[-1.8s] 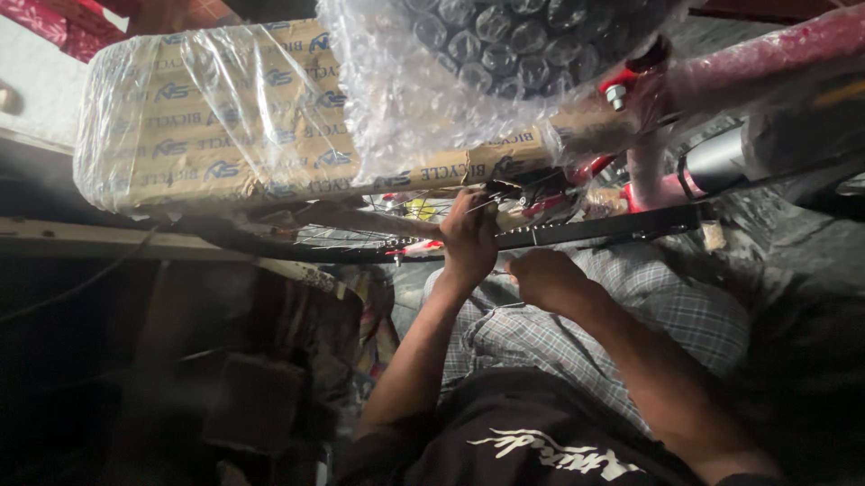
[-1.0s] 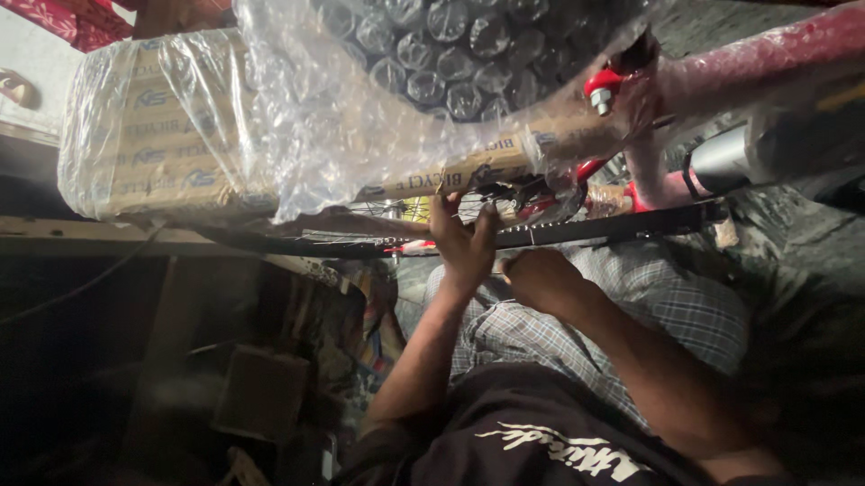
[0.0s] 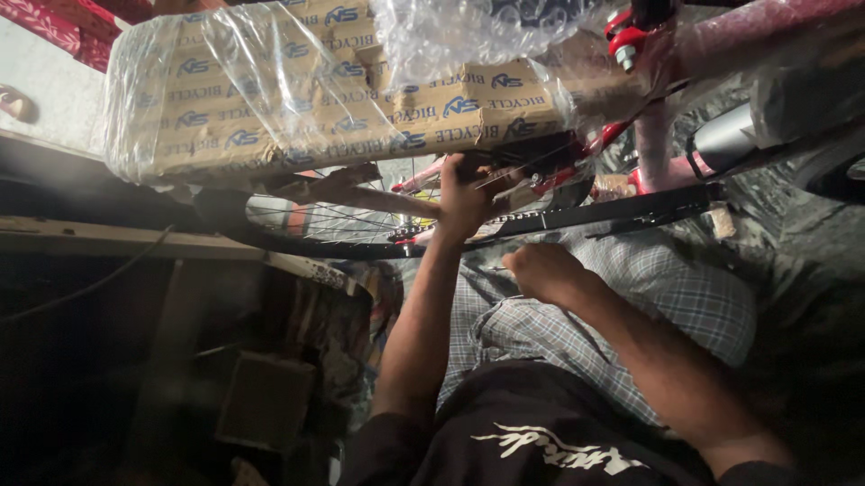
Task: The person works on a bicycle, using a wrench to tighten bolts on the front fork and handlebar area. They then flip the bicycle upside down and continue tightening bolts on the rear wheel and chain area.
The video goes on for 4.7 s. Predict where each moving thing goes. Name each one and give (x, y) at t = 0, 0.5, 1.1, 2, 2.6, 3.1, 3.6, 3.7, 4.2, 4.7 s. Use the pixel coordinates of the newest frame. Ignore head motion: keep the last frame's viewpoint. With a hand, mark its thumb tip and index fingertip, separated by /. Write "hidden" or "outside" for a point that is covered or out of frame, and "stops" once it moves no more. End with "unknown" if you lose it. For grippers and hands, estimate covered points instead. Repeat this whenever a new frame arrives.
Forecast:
small silver wrench: (499, 265) (497, 272) (544, 202) (606, 143) (526, 203) (567, 173) (531, 195) (528, 193) (585, 167) (513, 189)
brake cable with black housing: (532, 163) (546, 156) (545, 147) (536, 140) (530, 136) (538, 151) stops
left hand: (512, 176)/(507, 165) (521, 178)/(517, 171) (533, 176)/(529, 164) (530, 172)/(530, 153) (527, 174)/(526, 162) (532, 168)/(518, 160) (531, 177)/(525, 169) (526, 169)/(517, 163) (534, 175)/(528, 165) (526, 169)/(520, 156)
right hand: (525, 272)/(523, 271) (506, 275)/(516, 274) (555, 225)/(555, 219) (618, 171)/(608, 175) (526, 214)/(520, 201) (576, 180)/(583, 179) (523, 204)/(524, 202) (518, 202)/(520, 201) (585, 187)/(587, 180) (534, 185)/(539, 183)

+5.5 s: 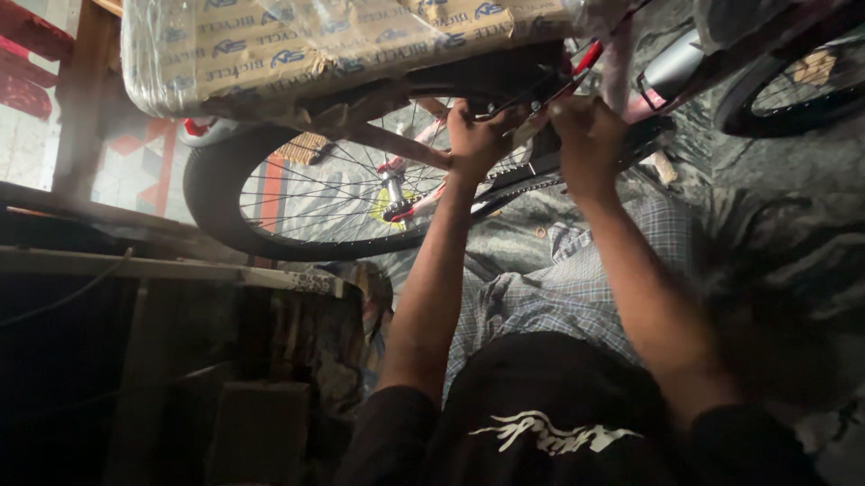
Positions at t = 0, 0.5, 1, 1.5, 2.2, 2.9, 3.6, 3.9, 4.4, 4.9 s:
small silver wrench: (554, 105) (571, 98) (578, 86) (563, 93) (566, 97) (610, 51) (556, 109) (515, 120) (506, 124) (500, 117)
left hand: (524, 122)/(521, 111) (521, 112)/(518, 106) (527, 114)/(520, 111) (526, 113)/(524, 107) (521, 112)/(510, 109) (524, 111)/(514, 108) (521, 114)/(508, 103) (507, 109)/(502, 106) stops
right hand: (556, 106)/(555, 109) (556, 94)/(550, 108) (566, 90)/(567, 100) (551, 98)/(551, 114) (559, 97)/(566, 98) (596, 67)/(589, 70) (560, 97)/(574, 90) (524, 136)/(543, 108) (529, 113)/(540, 102) (521, 118)/(526, 113)

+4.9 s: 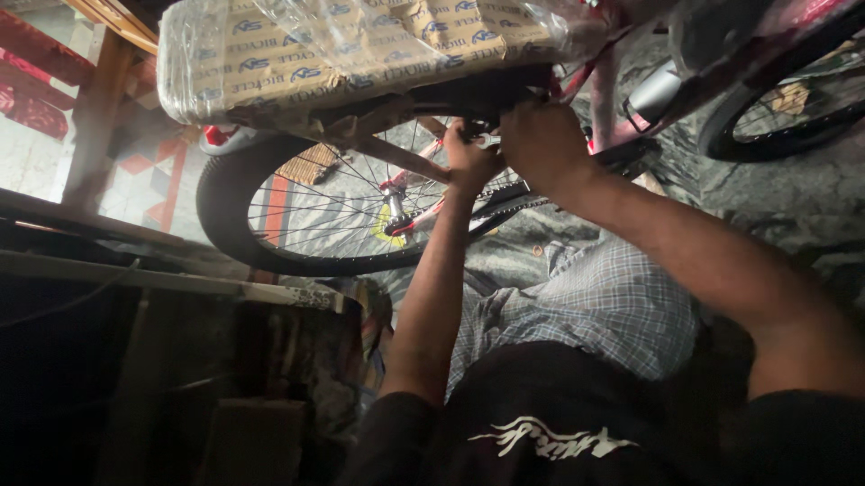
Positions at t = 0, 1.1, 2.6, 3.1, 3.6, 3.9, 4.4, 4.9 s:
small silver wrench: (495, 134) (577, 95) hidden hidden (675, 75) (659, 67) stops
brake cable with black housing: hidden (524, 108) (523, 108) (518, 109) (515, 108) (517, 109) (570, 79) (582, 91)
left hand: (504, 130)/(496, 119) (518, 131)/(511, 124) (517, 136)/(505, 132) (516, 146)/(515, 130) (519, 142)/(513, 133) (517, 140)/(511, 137) (514, 135)/(473, 115) (519, 140)/(511, 115)
right hand: (514, 135)/(518, 130) (572, 94)/(578, 102) (631, 57)/(623, 69) (741, 90)/(745, 82) (643, 75)/(639, 62) (627, 53)/(618, 51) (610, 36)/(615, 46) (613, 79)/(610, 67)

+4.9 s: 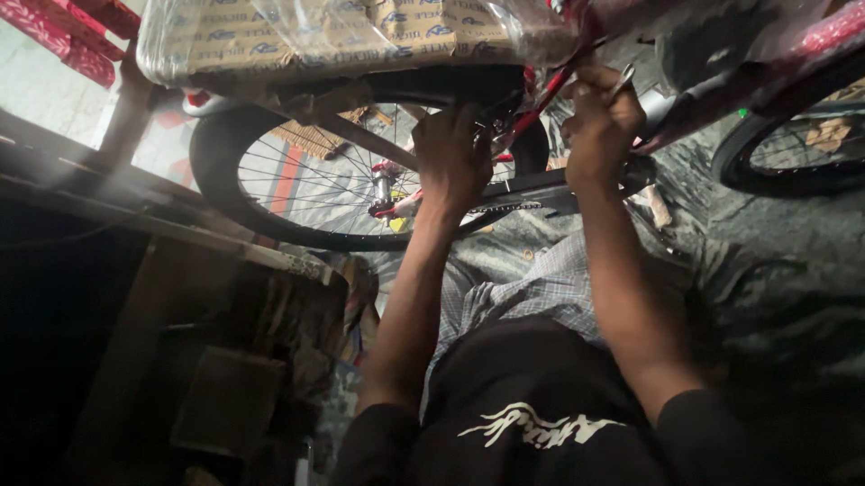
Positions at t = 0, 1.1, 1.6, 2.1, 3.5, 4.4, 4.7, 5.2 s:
small silver wrench: (623, 80) (654, 123) (635, 100) (648, 66) (580, 94) (691, 85) hidden hidden
brake cable with black housing: (551, 97) (578, 124) (582, 97) (598, 63) (560, 83) (614, 37) (612, 53) (614, 54)
left hand: (481, 138)/(474, 112) (562, 79)/(553, 26) (550, 116)/(548, 74) (554, 104)/(581, 50) (525, 128)/(528, 102) (594, 86)/(597, 26) (591, 81)/(594, 58) (592, 81)/(595, 66)
right hand: (582, 89)/(581, 76) (611, 128)/(611, 120) (605, 110)/(600, 106) (616, 63)/(615, 63) (564, 88)/(571, 81) (676, 59)/(661, 65) outside outside

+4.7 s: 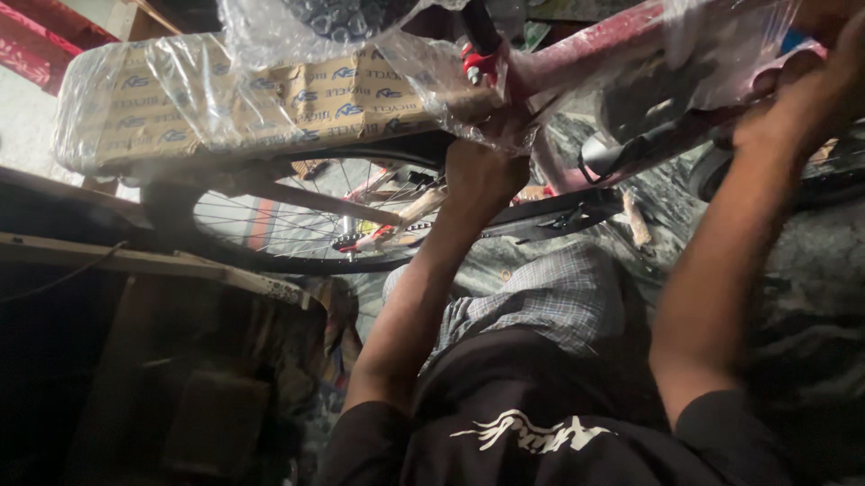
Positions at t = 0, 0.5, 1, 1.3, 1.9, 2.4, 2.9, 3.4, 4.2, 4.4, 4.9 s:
small silver wrench: hidden hidden hidden (550, 148) (534, 137) (537, 136) (541, 138) (534, 141) (543, 161) (533, 153) (530, 149)
brake cable with black housing: (543, 108) (545, 108) (536, 101) (526, 109) (521, 108) (521, 108) (519, 109) (510, 111) stops
left hand: (524, 135)/(525, 113) (525, 135)/(527, 120) (517, 140)/(520, 112) (459, 148)/(446, 117) (369, 91)/(360, 87) (379, 110)/(363, 101) (391, 123)/(369, 104) (383, 138)/(355, 115) (450, 176)/(443, 165) (458, 184)/(457, 168) (460, 174)/(457, 159)
right hand: (855, 17)/(813, 26) outside/(810, 6) (776, 43)/(784, 37) (519, 138)/(513, 140) (495, 130)/(500, 133) (500, 125)/(508, 133) (487, 133)/(505, 129) (500, 130)/(505, 126) (507, 141)/(510, 133) (499, 134)/(495, 136) (499, 128)/(498, 138)

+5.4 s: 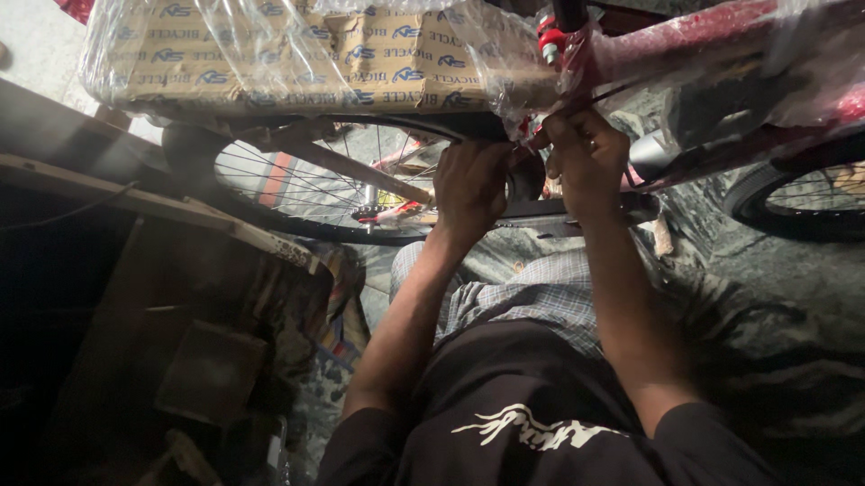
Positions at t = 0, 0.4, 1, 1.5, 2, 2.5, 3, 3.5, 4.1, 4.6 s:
brake cable with black housing: (576, 107) (576, 108) (607, 100) (606, 105) (591, 105) (585, 102) (588, 105) (589, 103) (559, 121) (551, 124)
left hand: (501, 166)/(509, 147) (499, 169)/(502, 147) (597, 130)/(589, 85) (588, 122)/(591, 111) (540, 148)/(532, 123) (535, 153)/(525, 132) (534, 150)/(525, 132) (534, 151)/(525, 133) (480, 190)/(474, 184) (491, 208)/(487, 198)
right hand: (556, 123)/(555, 136) (550, 127)/(548, 136) (602, 132)/(589, 130) (622, 111)/(601, 126) (548, 129)/(546, 121) (551, 119)/(551, 124) (562, 117)/(565, 132) (556, 115)/(558, 126) (520, 181)/(515, 163) (503, 208)/(509, 195)

